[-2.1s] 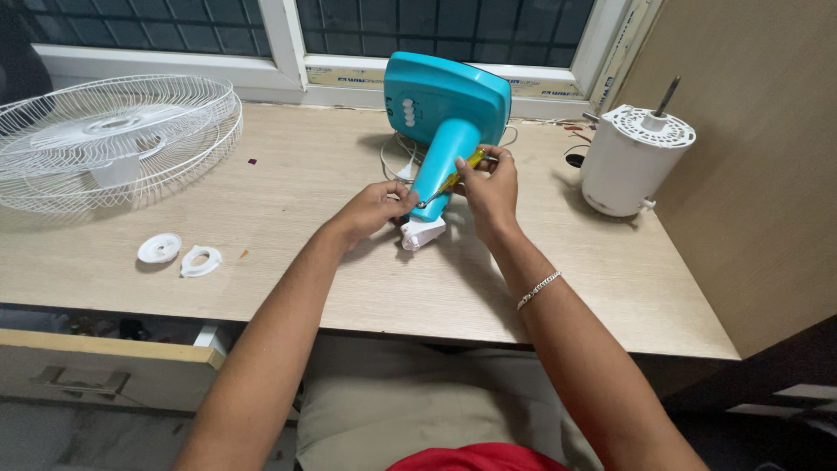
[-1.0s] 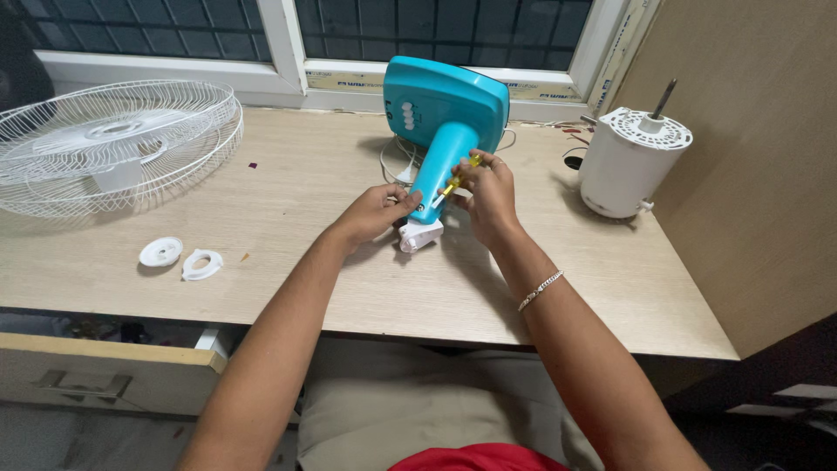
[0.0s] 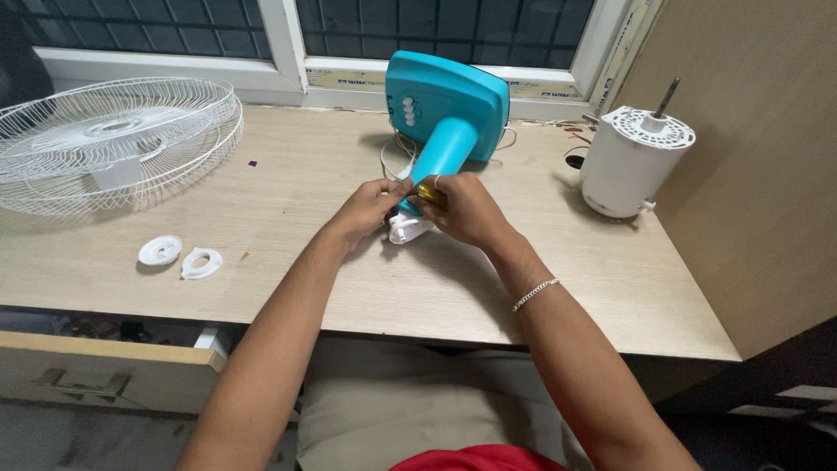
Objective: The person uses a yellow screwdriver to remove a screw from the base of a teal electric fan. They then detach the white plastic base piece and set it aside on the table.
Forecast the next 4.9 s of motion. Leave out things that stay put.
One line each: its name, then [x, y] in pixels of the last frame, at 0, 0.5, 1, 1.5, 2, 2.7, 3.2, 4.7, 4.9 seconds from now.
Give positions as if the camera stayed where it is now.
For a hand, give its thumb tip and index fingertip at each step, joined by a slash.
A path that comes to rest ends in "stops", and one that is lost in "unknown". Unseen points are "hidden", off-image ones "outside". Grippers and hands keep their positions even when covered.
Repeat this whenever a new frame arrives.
yellow screwdriver: [425, 192] [419, 192] [417, 192] [417, 197] [417, 193] [417, 188] [463, 171] [452, 224] [449, 225]
white plastic bracket: [408, 228] [408, 229] [409, 228] [404, 225] [405, 225] [406, 226] [403, 221] [403, 201] [402, 200]
left hand: [409, 181]/[409, 204] [406, 179]/[409, 199] [406, 179]/[409, 202] [405, 178]/[408, 196] [404, 175]/[405, 198] [403, 174]/[410, 195] [409, 183]/[401, 193] [397, 168]/[395, 172] [396, 166]/[396, 172]
right hand: [415, 204]/[421, 198] [419, 206]/[418, 191] [420, 205]/[421, 193] [422, 208]/[416, 191] [420, 201]/[417, 187] [421, 196]/[412, 176] [461, 180]/[457, 176] [428, 204]/[412, 203] [426, 207]/[413, 205]

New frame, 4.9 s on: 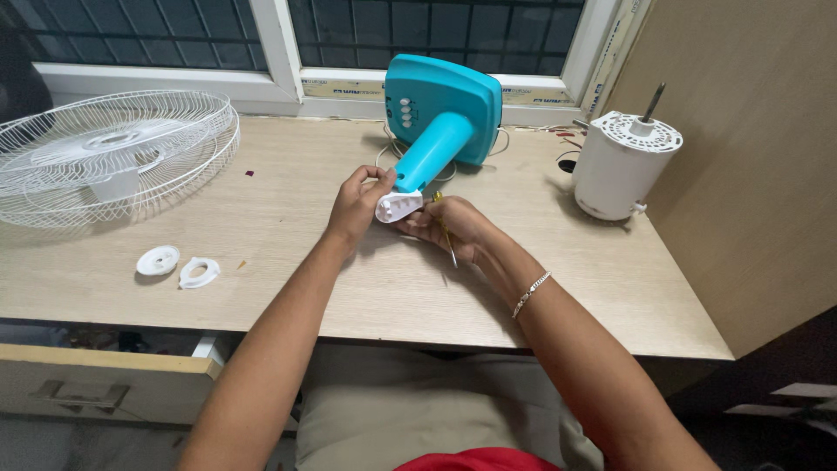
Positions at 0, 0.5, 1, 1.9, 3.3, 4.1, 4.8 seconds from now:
teal fan base with stand: [442, 122] [442, 124] [443, 124] [441, 123] [438, 122] [439, 123] [420, 130]
yellow screwdriver: [445, 230] [443, 231] [444, 231] [467, 195] [496, 165] [516, 179] [510, 166]
white plastic bracket: [398, 205] [399, 212] [400, 215] [390, 205] [470, 164] [500, 180] [475, 194]
left hand: [391, 172]/[391, 178] [397, 178]/[391, 183] [398, 183]/[392, 188] [384, 172]/[385, 178] [379, 167]/[377, 176] [379, 169]/[375, 176] [357, 172]/[346, 180]
right hand: [422, 213]/[409, 211] [422, 218]/[404, 214] [421, 219]/[405, 214] [460, 214]/[462, 203] [477, 167]/[482, 159] [493, 188]/[510, 179] [483, 172]/[506, 156]

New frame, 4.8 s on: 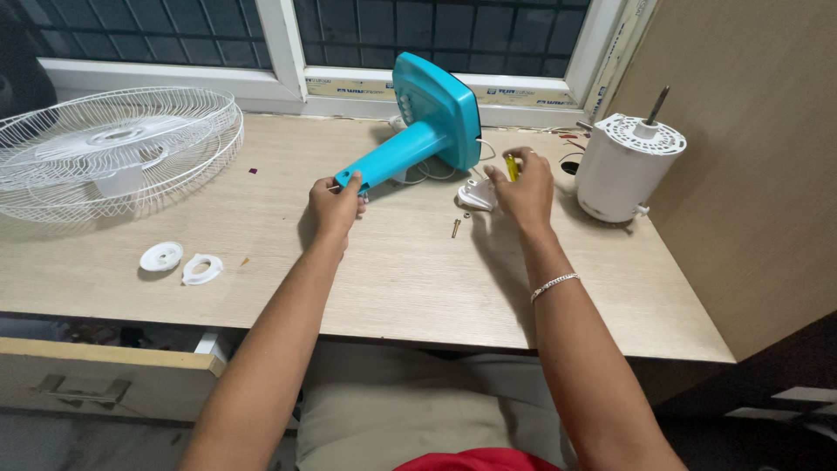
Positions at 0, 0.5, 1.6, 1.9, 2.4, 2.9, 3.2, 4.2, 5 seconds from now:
yellow screwdriver: [511, 167] [524, 176] hidden hidden [520, 242] stops
white plastic bracket: [476, 195] [498, 188] [525, 192] stops
metal screw: [455, 228] [455, 228] [451, 220] [448, 232] [441, 258] [448, 270] [442, 269] stops
small metal nut: [467, 215] [467, 215] hidden hidden [449, 258] [456, 267] [454, 267] [448, 267] [445, 275]
left hand: [359, 172]/[347, 180] [424, 211]/[419, 199] [459, 231]/[457, 221] [451, 241]/[451, 234] [439, 257]/[428, 257] [441, 268]/[433, 266] [439, 267]/[438, 267] stops
right hand: [485, 173]/[508, 157] [515, 185]/[525, 173] [469, 227]/[462, 214] [474, 228]/[468, 223] [456, 262]/[456, 254] [458, 269]/[451, 260] [451, 274]/[450, 268] [447, 276]/[446, 268] [447, 281]/[444, 272]

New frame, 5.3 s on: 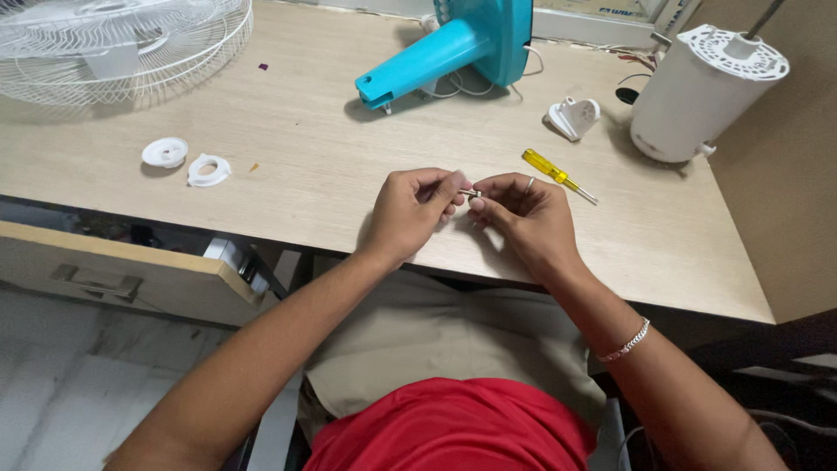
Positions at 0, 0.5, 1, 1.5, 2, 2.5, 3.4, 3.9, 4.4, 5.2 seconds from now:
left hand: [461, 178]/[470, 190] [469, 184]/[462, 187] [470, 185]/[467, 174] [473, 190]/[471, 166] [467, 179]/[468, 183] [472, 178]/[471, 180] [475, 193]/[475, 179] [470, 185]/[468, 176] [470, 183]/[469, 177] [474, 195]/[475, 167]

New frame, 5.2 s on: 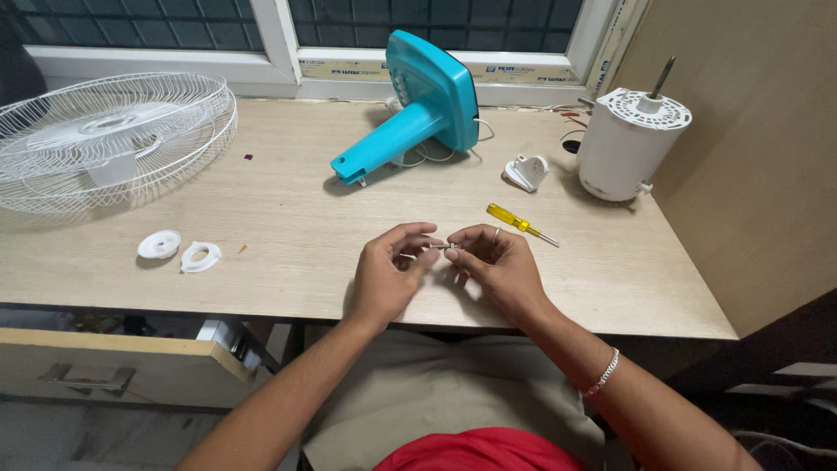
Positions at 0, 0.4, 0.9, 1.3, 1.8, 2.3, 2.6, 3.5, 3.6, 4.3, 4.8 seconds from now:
metal screw: [439, 246] [440, 247] [440, 248] [441, 248] [442, 249] [441, 250] [443, 249] [443, 249] [443, 249] [569, 230] [640, 219]
left hand: [440, 253]/[437, 228] [439, 254]/[438, 228] [431, 245]/[433, 238] [433, 245]/[434, 237] [439, 256]/[434, 237] [434, 243]/[433, 235] [434, 250]/[434, 238] [435, 252]/[435, 240] [436, 252]/[432, 239] [444, 256]/[437, 243] [534, 277]/[532, 243]
right hand: [451, 255]/[448, 247] [451, 253]/[449, 246] [450, 255]/[447, 247] [448, 254]/[448, 247] [449, 257]/[447, 249] [449, 254]/[446, 247] [448, 255]/[447, 248] [448, 256]/[446, 248] [447, 256]/[444, 251] [510, 224]/[508, 215] [639, 213]/[643, 205]

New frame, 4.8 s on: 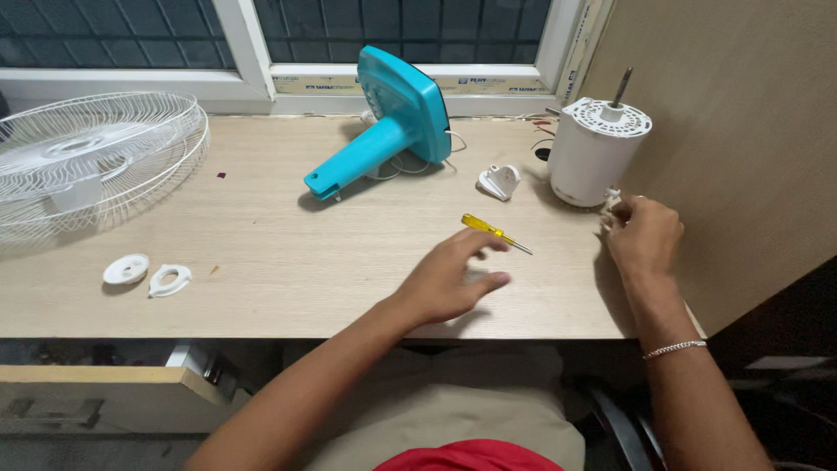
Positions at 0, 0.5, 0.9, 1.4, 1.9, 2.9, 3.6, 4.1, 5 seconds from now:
teal fan base with stand: [392, 127] [392, 127] [392, 127] [391, 123] [406, 125] [409, 116] [410, 114] [408, 114] [401, 127]
yellow screwdriver: [494, 233] [494, 233] [494, 233] [494, 233] [479, 217] [470, 204] [470, 184] [481, 200] [539, 219]
left hand: [505, 284]/[503, 251] [514, 275]/[515, 245] [336, 161]/[310, 136] [336, 169]/[322, 169] [376, 197]/[374, 187] [393, 195]/[382, 170] [367, 173]/[358, 160] [342, 157]/[352, 154] [402, 213]/[368, 160]
right hand: [607, 217]/[611, 208] [590, 220]/[600, 215] [465, 199]/[471, 193] [445, 233]/[462, 203] [462, 195]/[465, 192] [461, 189]/[439, 182] [455, 184]/[459, 182] [475, 207]/[480, 193] [463, 196]/[474, 189]

